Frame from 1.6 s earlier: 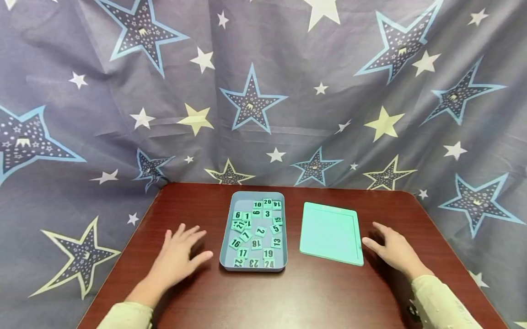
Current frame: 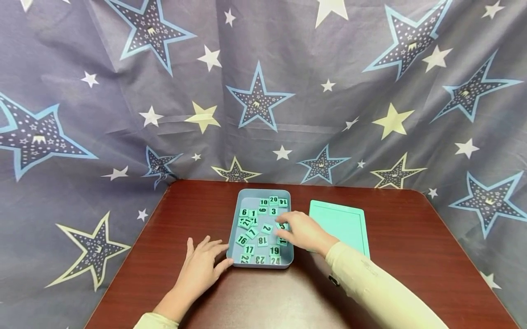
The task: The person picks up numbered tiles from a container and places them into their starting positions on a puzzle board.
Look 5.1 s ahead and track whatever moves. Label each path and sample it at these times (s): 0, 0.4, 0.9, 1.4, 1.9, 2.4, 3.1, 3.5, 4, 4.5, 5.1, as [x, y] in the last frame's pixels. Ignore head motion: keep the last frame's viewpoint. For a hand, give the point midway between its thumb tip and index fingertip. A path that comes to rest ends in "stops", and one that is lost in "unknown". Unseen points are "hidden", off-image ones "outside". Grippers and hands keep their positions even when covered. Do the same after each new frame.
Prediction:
green number 1 tile: [254, 213] [254, 213] [252, 214] [252, 214] [271, 210] [293, 205] [321, 211] [313, 209] [307, 209] stops
mint green puzzle board: [338, 230] [338, 230] [338, 230] [338, 230] [338, 230] [338, 230] [338, 230] [332, 229] [324, 228] stops
right hand: [267, 225] [252, 215] [245, 212] [245, 213] [258, 221] [281, 202] [313, 209] [307, 206] [299, 207] [299, 205] [267, 223]

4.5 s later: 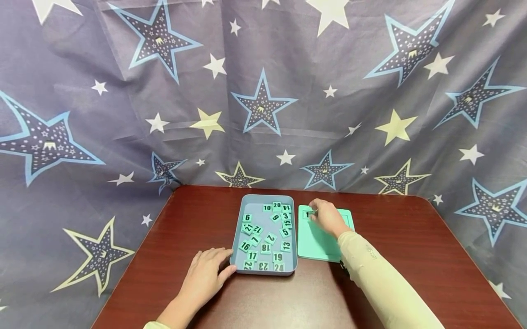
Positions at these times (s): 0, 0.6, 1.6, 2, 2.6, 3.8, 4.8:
green number 2 tile: [271, 238] [271, 238] [269, 237] [268, 233] [294, 217] [328, 216] [317, 215]
right hand: [302, 210] [269, 228] [263, 235] [261, 232] [286, 214] [319, 214] [310, 212]

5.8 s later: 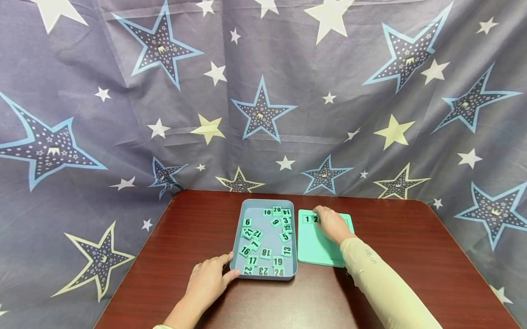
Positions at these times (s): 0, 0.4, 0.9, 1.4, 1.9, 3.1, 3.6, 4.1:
green number 3 tile: [286, 220] [286, 220] [286, 220] [286, 220] [286, 220] [276, 228] [272, 233] [277, 225]
right hand: [308, 217] [308, 217] [311, 217] [312, 221] [304, 221] [266, 227] [265, 232] [271, 224]

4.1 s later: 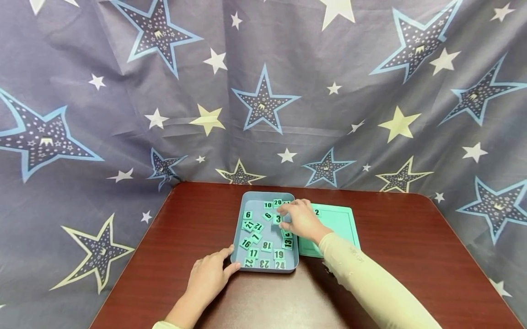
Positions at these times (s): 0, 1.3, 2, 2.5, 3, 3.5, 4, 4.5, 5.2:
green number 3 tile: [278, 218] [327, 213] stops
right hand: [272, 218] [322, 211] [319, 210] [319, 211] [319, 212] [323, 209] [332, 216] [317, 222] [295, 232]

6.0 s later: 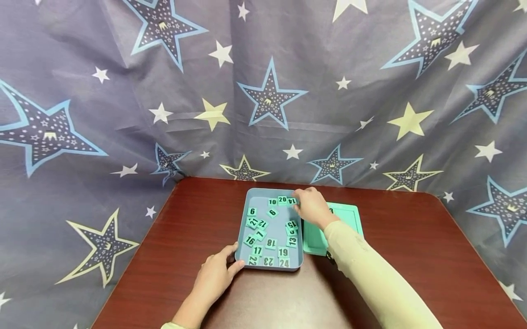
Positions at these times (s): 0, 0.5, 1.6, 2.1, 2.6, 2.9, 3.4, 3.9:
green number 4 tile: hidden hidden hidden [285, 201] [349, 208] [346, 214] [341, 213] [340, 213]
green number 14 tile: [292, 201] [288, 203] hidden [291, 217] stops
right hand: [286, 201] [276, 201] [273, 207] [280, 197] [342, 201] [341, 207] [336, 208] [337, 209]

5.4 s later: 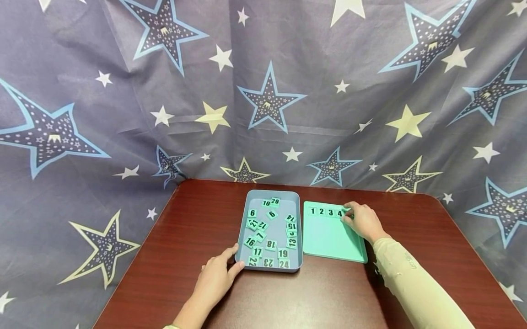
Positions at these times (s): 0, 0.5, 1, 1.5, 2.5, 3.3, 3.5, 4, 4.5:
right hand: [336, 211] [337, 209] [320, 201] [279, 197] [268, 204] [260, 206] [262, 205] [274, 208] [283, 231]

